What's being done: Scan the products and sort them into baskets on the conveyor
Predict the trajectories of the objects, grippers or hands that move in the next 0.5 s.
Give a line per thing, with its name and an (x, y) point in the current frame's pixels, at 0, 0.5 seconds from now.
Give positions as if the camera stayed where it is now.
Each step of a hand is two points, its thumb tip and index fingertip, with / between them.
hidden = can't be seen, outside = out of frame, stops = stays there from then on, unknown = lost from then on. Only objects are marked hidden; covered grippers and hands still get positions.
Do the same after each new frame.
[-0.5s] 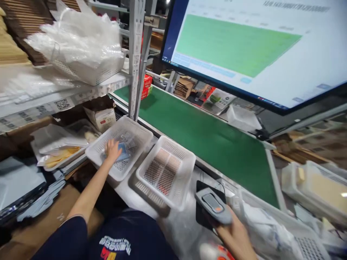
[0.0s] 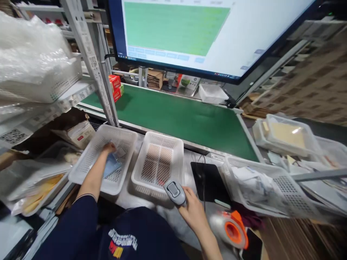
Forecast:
right hand: (180, 203)/(176, 192) (179, 196)/(177, 187)

